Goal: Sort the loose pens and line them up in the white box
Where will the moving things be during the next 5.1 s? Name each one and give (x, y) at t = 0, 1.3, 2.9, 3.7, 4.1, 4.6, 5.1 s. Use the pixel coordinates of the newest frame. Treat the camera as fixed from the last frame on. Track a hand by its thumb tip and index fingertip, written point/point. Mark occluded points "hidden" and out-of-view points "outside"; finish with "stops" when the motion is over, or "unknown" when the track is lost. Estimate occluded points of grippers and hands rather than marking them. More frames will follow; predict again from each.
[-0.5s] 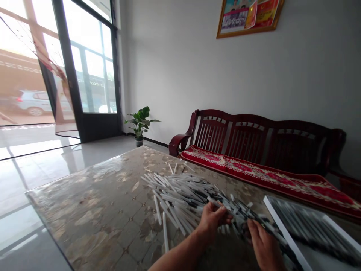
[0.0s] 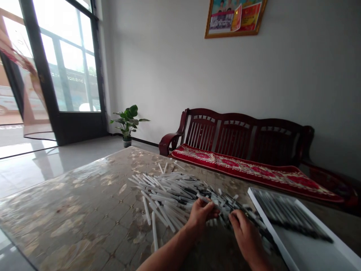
translucent pen with black grip: (208, 202) (255, 189) hidden hidden hidden hidden hidden
translucent pen with black grip: hidden hidden hidden (212, 211) (215, 211) (206, 201) (208, 201)
thin black pen refill: hidden hidden hidden hidden (234, 206) (223, 211) (225, 213)
left hand: (216, 202)/(211, 203) (212, 196)/(208, 193) (201, 196)/(203, 196) (215, 198)/(219, 218) (218, 204)/(216, 206) (208, 197)/(206, 199) (212, 197)/(209, 200)
right hand: (231, 214)/(229, 219) (263, 201)/(262, 209) (191, 196)/(187, 195) (228, 213)/(220, 206) (238, 214)/(232, 205) (232, 218)/(226, 213) (233, 218)/(226, 215)

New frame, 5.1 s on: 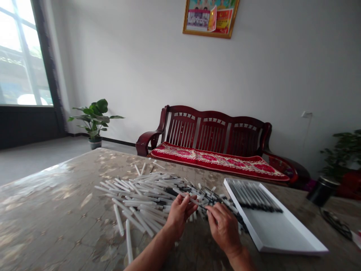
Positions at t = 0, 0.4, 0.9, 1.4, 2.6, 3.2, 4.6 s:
translucent pen with black grip: (188, 198) (197, 209) (189, 199) (188, 200) (194, 202) stops
left hand: (191, 193)/(189, 197) (208, 211)/(205, 212) (194, 197)/(189, 197) (194, 196)/(188, 197) (197, 200)/(191, 200) (199, 202)/(193, 202) (200, 203)/(195, 204)
right hand: (210, 210)/(204, 208) (207, 212)/(205, 196) (238, 206)/(231, 203) (230, 206)/(224, 207) (206, 206)/(208, 205) (207, 207)/(206, 205) (208, 205)/(205, 215)

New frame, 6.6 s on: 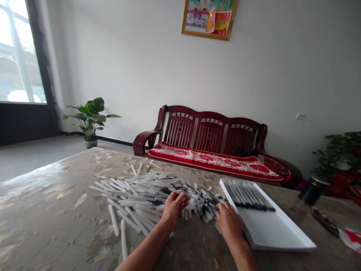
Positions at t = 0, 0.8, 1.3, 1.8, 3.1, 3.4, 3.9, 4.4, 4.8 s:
translucent pen with black grip: (180, 193) (189, 200) (190, 199) (194, 200) (231, 191) (239, 192) (230, 186) hidden hidden
left hand: (186, 193)/(183, 193) (190, 195)/(185, 196) (191, 196)/(186, 197) (193, 199)/(188, 198) (193, 201)/(190, 198) (190, 200)/(187, 198) (185, 196)/(183, 196) (159, 188)/(164, 186) (154, 188)/(159, 187)
right hand: (218, 212)/(216, 211) (205, 202)/(206, 201) (204, 206)/(203, 200) (204, 206)/(204, 203) (226, 190)/(224, 190) (237, 184)/(235, 190) (232, 188)/(231, 187) (190, 198)/(185, 195) (179, 208)/(176, 203)

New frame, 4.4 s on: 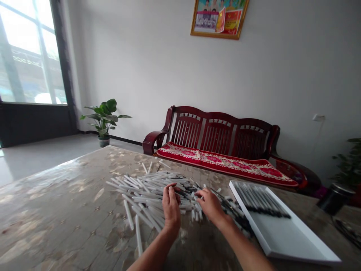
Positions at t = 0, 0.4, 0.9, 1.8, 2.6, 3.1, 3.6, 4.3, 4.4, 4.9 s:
translucent pen with black grip: hidden hidden (183, 206) (197, 202) (196, 201) (193, 198) (193, 199) (195, 201) (195, 200) (202, 205)
thin black pen refill: hidden hidden hidden hidden (220, 195) (217, 197) (217, 199) (213, 203) (213, 203) hidden
left hand: (171, 187)/(175, 185) (166, 186)/(170, 185) (167, 186)/(171, 185) (196, 195)/(196, 201) (198, 205)/(202, 201) (194, 201)/(197, 199) (193, 201)/(196, 199) (194, 202)/(198, 201) (194, 202)/(198, 201) (203, 209)/(206, 209)
right hand: (200, 198)/(195, 195) (190, 208)/(186, 202) (196, 206)/(189, 205) (206, 207)/(200, 202) (219, 209)/(215, 208) (223, 204)/(220, 203) (225, 204)/(222, 203) (224, 205)/(221, 206) (225, 204)/(221, 206) (212, 205)/(211, 196)

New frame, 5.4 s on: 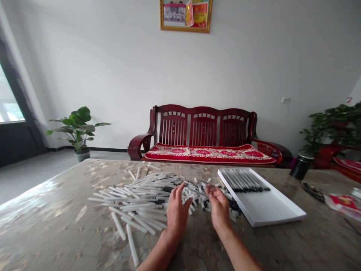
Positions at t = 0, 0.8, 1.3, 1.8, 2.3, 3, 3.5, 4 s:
left hand: (188, 197)/(186, 187) (186, 193)/(185, 196) (188, 194)/(185, 197) (187, 194)/(185, 197) (187, 194)/(186, 196) stops
right hand: (208, 191)/(206, 186) (225, 194)/(217, 191) (233, 200)/(226, 202) (228, 195)/(223, 194) (199, 196)/(200, 195) (200, 195)/(201, 195) (200, 197)/(199, 194) (201, 199)/(202, 193)

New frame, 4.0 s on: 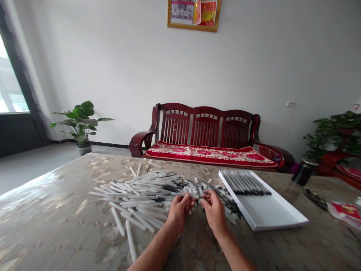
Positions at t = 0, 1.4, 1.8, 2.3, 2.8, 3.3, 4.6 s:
translucent pen with black grip: (192, 196) (193, 197) (194, 198) (194, 197) (194, 198) (193, 199) (185, 194)
right hand: (202, 199)/(203, 193) (201, 198)/(200, 204) (202, 197)/(201, 205) (202, 196)/(201, 208) (203, 194)/(202, 208) (201, 200)/(198, 211) (207, 199)/(204, 198)

